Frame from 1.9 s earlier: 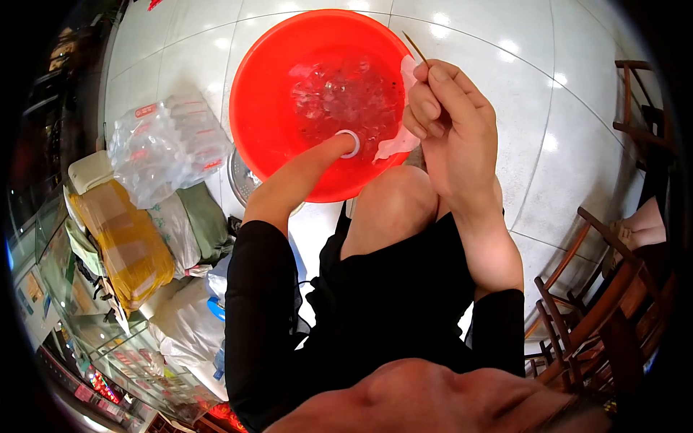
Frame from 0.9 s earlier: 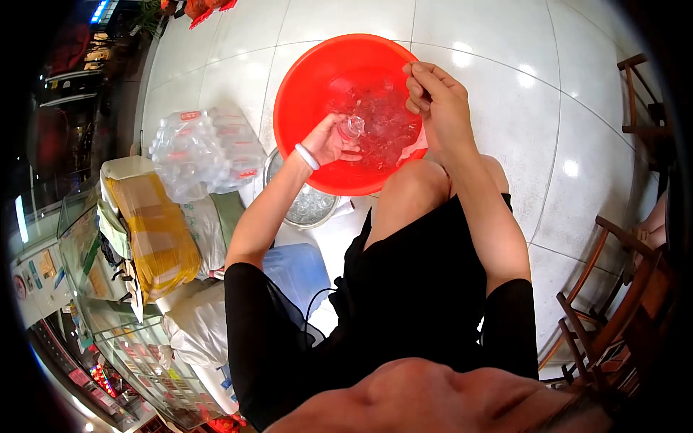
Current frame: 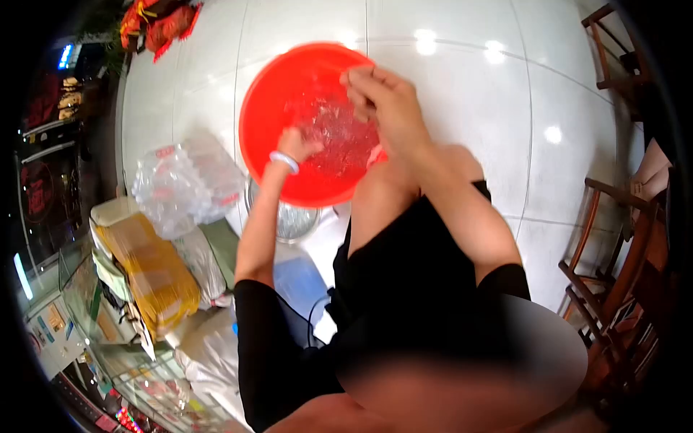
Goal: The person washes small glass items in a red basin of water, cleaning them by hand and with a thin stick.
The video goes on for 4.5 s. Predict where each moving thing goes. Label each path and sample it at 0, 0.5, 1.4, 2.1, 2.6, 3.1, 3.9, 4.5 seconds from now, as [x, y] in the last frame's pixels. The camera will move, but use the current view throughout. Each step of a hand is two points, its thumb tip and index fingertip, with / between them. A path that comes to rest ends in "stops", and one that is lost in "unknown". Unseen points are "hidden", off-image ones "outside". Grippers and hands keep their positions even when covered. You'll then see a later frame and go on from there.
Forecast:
thin wooden stick: [332, 71] [334, 63] [338, 65] [332, 55] [333, 66] [337, 61] [327, 81] [305, 118]
small clear glass cup: [310, 137] [299, 122] [285, 123] [311, 116] [295, 121] [306, 135] [280, 133] [285, 137]
left hand: [319, 142]/[312, 127] [309, 129]/[302, 109] [321, 132]/[309, 113] [320, 133]/[310, 117] [307, 131]/[313, 129] [324, 139]/[313, 134] [261, 116]/[292, 129] [268, 123]/[305, 133]
right hand: [357, 76]/[345, 85] [356, 68]/[345, 76] [358, 70]/[348, 79] [350, 70]/[341, 80] [354, 73]/[346, 82] [358, 71]/[350, 79] [346, 84]/[339, 93] [326, 114]/[322, 114]

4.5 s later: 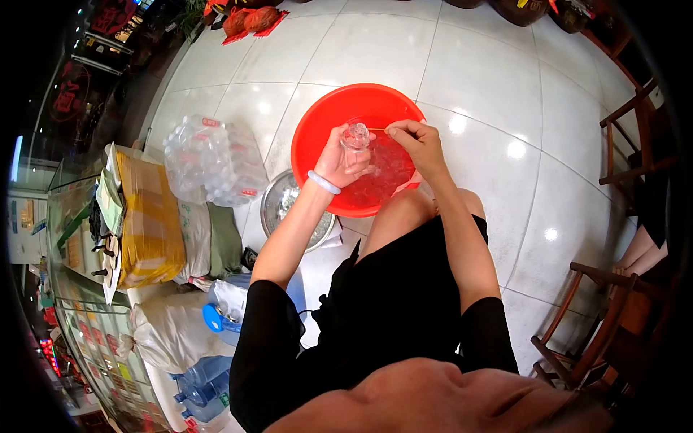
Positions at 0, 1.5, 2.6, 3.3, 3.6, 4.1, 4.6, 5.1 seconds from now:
thin wooden stick: [377, 130] [376, 145] [379, 136] [380, 134] [385, 131] [381, 137] [397, 111] [390, 116]
small clear glass cup: [355, 139] [363, 148] [365, 143] [365, 141] [370, 137] [366, 143] [352, 156] hidden
left hand: [346, 124]/[371, 141] [349, 131]/[375, 149] [348, 129]/[374, 143] [350, 130]/[373, 140] [354, 127]/[373, 136] [354, 130]/[366, 135] [357, 169]/[350, 158] [364, 170]/[365, 155]
right hand: [392, 132]/[388, 132] [385, 146]/[381, 146] [388, 135]/[386, 135] [385, 135]/[382, 135] [392, 130]/[389, 130] [394, 132]/[392, 134] [415, 112]/[412, 114] [410, 113]/[406, 115]

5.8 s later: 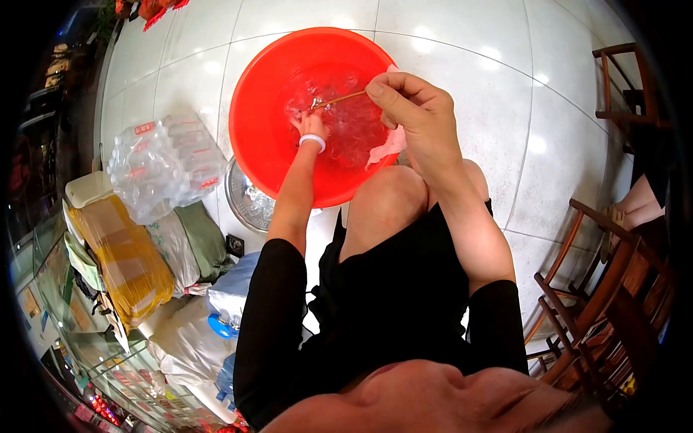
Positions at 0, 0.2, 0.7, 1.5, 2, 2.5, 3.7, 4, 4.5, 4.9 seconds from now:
thin wooden stick: [342, 99] [342, 98] [343, 99] [344, 97] [362, 91] [359, 80] [366, 74] [353, 86] [327, 119] [328, 128]
small clear glass cup: hidden hidden hidden [313, 111] [296, 106] [307, 126] [314, 133] [292, 137] [290, 154] [302, 149]
left hand: [323, 129]/[322, 112] [325, 128]/[323, 112] [324, 127]/[323, 110] [321, 124]/[309, 107] [310, 136]/[303, 121] [324, 148]/[315, 132] [320, 157]/[313, 151] [271, 130]/[304, 121] [268, 144]/[297, 142] [283, 125]/[326, 128]
right hand: [374, 89]/[368, 89] [373, 89]/[367, 90] [375, 90]/[368, 89] [374, 91]/[370, 91] [395, 90]/[388, 88] [396, 79]/[388, 80] [397, 76]/[390, 77] [385, 81]/[378, 82] [357, 107]/[356, 109] [346, 120]/[347, 120]

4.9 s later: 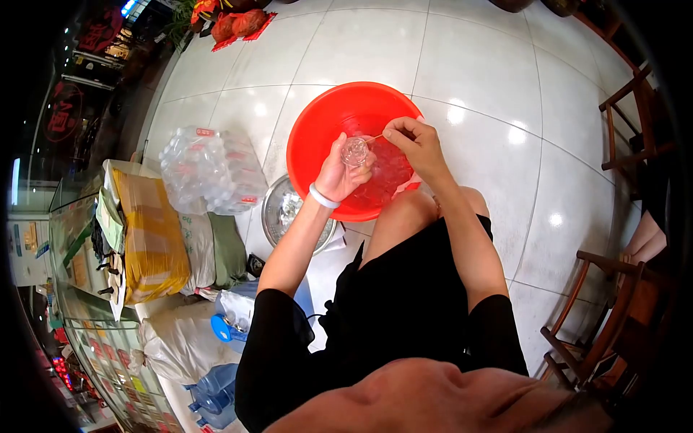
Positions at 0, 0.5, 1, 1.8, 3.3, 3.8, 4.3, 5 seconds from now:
thin wooden stick: [375, 137] [373, 144] [374, 143] [380, 138] [368, 141] [363, 152] [362, 157] [382, 120]
small clear glass cup: [354, 153] [361, 155] [363, 154] [367, 147] [349, 154] [350, 156] [350, 162] [352, 167]
left hand: [344, 134]/[372, 141] [344, 132]/[373, 154] [346, 133]/[373, 154] [357, 142]/[370, 132] [333, 139]/[360, 148] [339, 141]/[350, 164] [338, 145]/[357, 161] [356, 178]/[354, 170]
right hand: [387, 133]/[387, 135] [380, 137]/[379, 142] [381, 135]/[379, 141] [387, 133]/[382, 139] [381, 136]/[377, 137] [372, 151]/[371, 152] [372, 155]/[369, 155] [400, 124]/[397, 125]

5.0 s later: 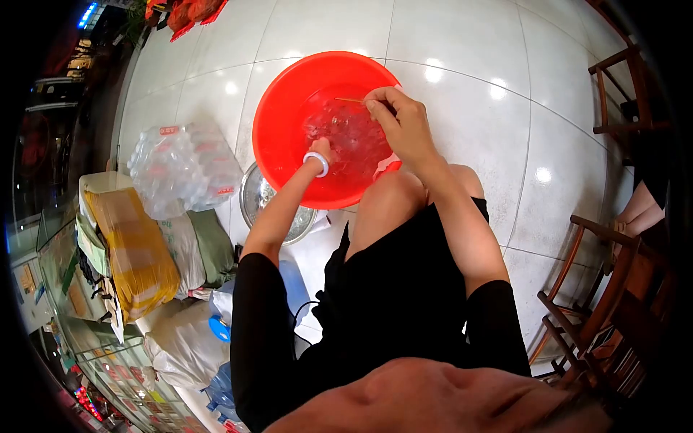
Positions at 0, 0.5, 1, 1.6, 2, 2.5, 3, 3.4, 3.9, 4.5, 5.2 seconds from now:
thin wooden stick: [351, 100] [374, 74] [360, 88] [352, 94] [351, 96] [350, 95] [347, 97] [348, 98] [359, 98] [351, 96] [361, 85]
small clear glass cup: hidden hidden hidden hidden hidden hidden [332, 124] [319, 130] [329, 148] [325, 113] [322, 152]
left hand: [332, 157]/[329, 148] [338, 143]/[339, 134] [346, 143]/[337, 124] [341, 138]/[336, 123] [340, 137]/[336, 124] [341, 138]/[336, 122] [340, 130]/[336, 120] [312, 125]/[325, 119] [336, 159]/[334, 145] [335, 135]/[334, 126] [323, 172]/[321, 158]
right hand: [373, 103]/[369, 103] [392, 83]/[385, 86] [380, 95]/[375, 95] [372, 99]/[368, 102] [371, 102]/[367, 104] [369, 101]/[365, 103] [365, 102]/[362, 103] [366, 103]/[364, 104] [377, 105]/[372, 106] [374, 103]/[370, 105] [381, 95]/[375, 97]

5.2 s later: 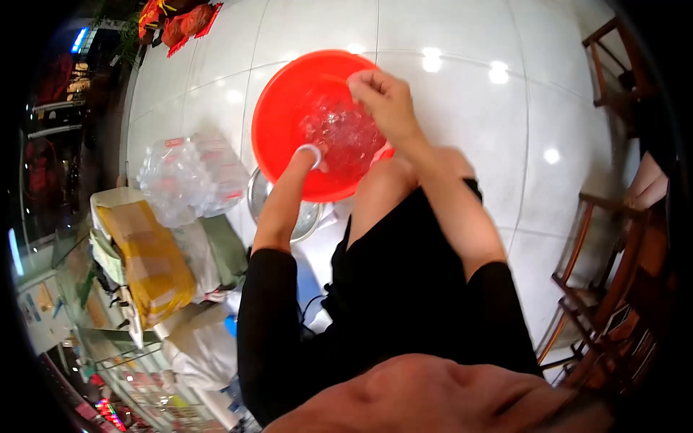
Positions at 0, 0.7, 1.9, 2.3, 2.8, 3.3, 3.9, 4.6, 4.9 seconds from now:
thin wooden stick: [335, 80] hidden [320, 138] [321, 142] [326, 147] [323, 139] stops
small clear glass cup: [319, 149] [302, 119] [302, 159] [304, 158] [314, 159] [317, 151] [312, 154] [318, 149] [319, 150]
left hand: [322, 169]/[320, 156] [317, 134]/[318, 124] [285, 138]/[318, 152] [288, 139]/[321, 152] [304, 140]/[328, 159] [302, 137]/[327, 143] [289, 142]/[310, 132] [316, 167]/[310, 132] [319, 167]/[316, 133]
right hand: [354, 87]/[349, 90] [355, 83]/[353, 81] [334, 131]/[335, 133] [335, 132]/[337, 133] [336, 138]/[337, 138] [330, 137]/[334, 139] [328, 139]/[331, 141] stops

